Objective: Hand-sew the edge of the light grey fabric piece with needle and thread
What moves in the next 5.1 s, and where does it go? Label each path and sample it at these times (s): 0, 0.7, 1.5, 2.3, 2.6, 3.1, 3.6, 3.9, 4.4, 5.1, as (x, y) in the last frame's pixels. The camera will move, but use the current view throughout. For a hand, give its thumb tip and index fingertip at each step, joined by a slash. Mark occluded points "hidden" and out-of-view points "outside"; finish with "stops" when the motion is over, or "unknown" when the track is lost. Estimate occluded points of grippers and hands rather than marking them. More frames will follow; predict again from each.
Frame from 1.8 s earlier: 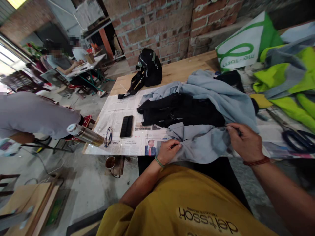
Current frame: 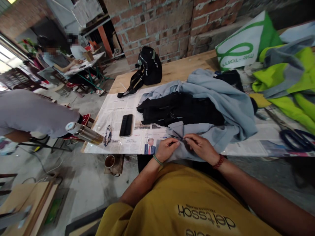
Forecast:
sewing needle with thread: (183, 138) (181, 142) (181, 143) stops
right hand: (187, 139)/(183, 139) (184, 147)/(181, 148) (184, 146)/(181, 149) (183, 146)/(180, 147) (183, 146)/(180, 148) (183, 147)/(181, 149) (183, 147)/(181, 150) (183, 147)/(181, 150) (183, 147)/(180, 149) (183, 148)/(182, 152)

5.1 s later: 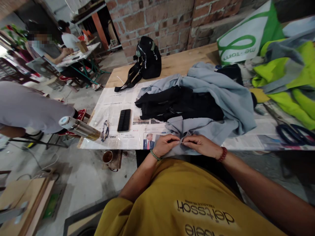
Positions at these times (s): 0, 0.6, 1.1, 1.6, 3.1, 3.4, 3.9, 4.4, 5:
sewing needle with thread: (181, 140) (181, 140) (178, 136) (176, 135) (182, 136) (184, 136) (184, 138) (187, 136) (188, 132)
left hand: (180, 142)/(180, 141) (178, 143)/(180, 140) (176, 139)/(176, 134) (177, 139)/(176, 133) (184, 144)/(183, 142) (185, 146)/(184, 138) (182, 143)/(185, 138) (187, 141)/(192, 135) (188, 135)/(189, 129)
right hand: (183, 143)/(182, 147) (182, 144)/(182, 148) (177, 140)/(179, 145) (178, 137)/(176, 135) (183, 139)/(180, 135) (184, 138)/(181, 134) (184, 137)/(182, 133) (187, 133)/(186, 129) (187, 132)/(187, 129)

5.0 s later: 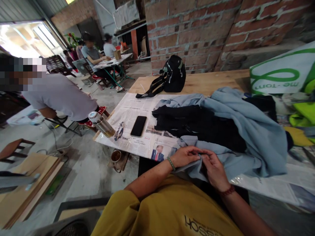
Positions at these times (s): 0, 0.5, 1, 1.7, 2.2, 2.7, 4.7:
light grey fabric piece: (224, 155) (223, 154) (223, 155) (233, 161) (229, 159) (214, 161) (219, 160)
sewing needle with thread: (201, 155) (196, 152) (196, 151) (202, 152) (199, 152) hidden (184, 169)
left hand: (201, 158)/(203, 153) (199, 154)/(199, 149) (198, 156)/(198, 148) (197, 156)/(195, 157) (197, 155)/(194, 158) (198, 155)/(198, 158) (174, 162)/(174, 163)
right hand: (200, 155)/(200, 151) (198, 158)/(197, 153) (199, 155)/(197, 153) (205, 149)/(204, 150) (200, 150)/(200, 151) unknown

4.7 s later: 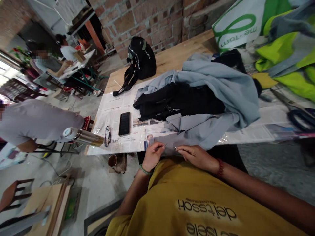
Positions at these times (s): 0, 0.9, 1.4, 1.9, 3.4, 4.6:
light grey fabric piece: (203, 128) (202, 130) (203, 130) (203, 128) (231, 111) (220, 117)
sewing needle with thread: (175, 149) (171, 153) (172, 150) (177, 144) (189, 111) (190, 122)
left hand: (165, 147)/(165, 147) (167, 152)/(166, 152) (171, 154)/(173, 155) (167, 152)/(170, 150) (185, 124)/(189, 122) (187, 127)/(190, 126)
right hand: (178, 151)/(175, 154) (173, 154)/(172, 158) (174, 153)/(174, 157) (180, 145)/(175, 145) (190, 110)/(189, 114) (192, 120)/(189, 123)

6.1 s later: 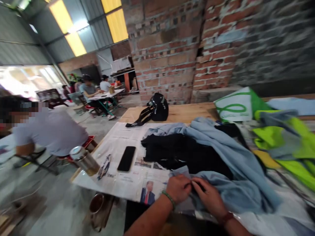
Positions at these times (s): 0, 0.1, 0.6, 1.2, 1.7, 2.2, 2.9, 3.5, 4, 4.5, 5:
light grey fabric piece: (220, 185) (225, 187) (222, 187) (217, 183) (217, 182) (220, 183) (217, 181) (204, 177) (204, 176) (222, 185) (219, 184)
left hand: (189, 184)/(192, 187) (188, 184)/(192, 187) (188, 183)/(193, 188) (188, 183)/(192, 185) (188, 183)/(191, 185) (188, 183)/(193, 186) (188, 182)/(191, 183) (188, 182)/(191, 180) (188, 182)/(191, 180) (189, 183)/(192, 184) (188, 183)/(192, 184)

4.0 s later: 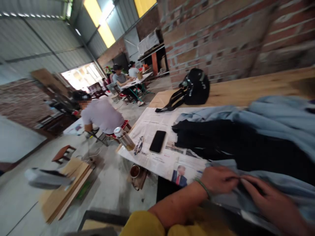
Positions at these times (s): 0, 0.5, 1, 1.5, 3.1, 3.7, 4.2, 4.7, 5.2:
light grey fabric piece: (273, 181) outside (311, 200) outside (306, 208) (264, 199) (265, 181) (266, 189) (267, 198)
sewing needle with thread: (246, 179) (248, 179) (247, 179) (251, 178) outside (282, 176) (287, 173) (285, 174) (276, 173)

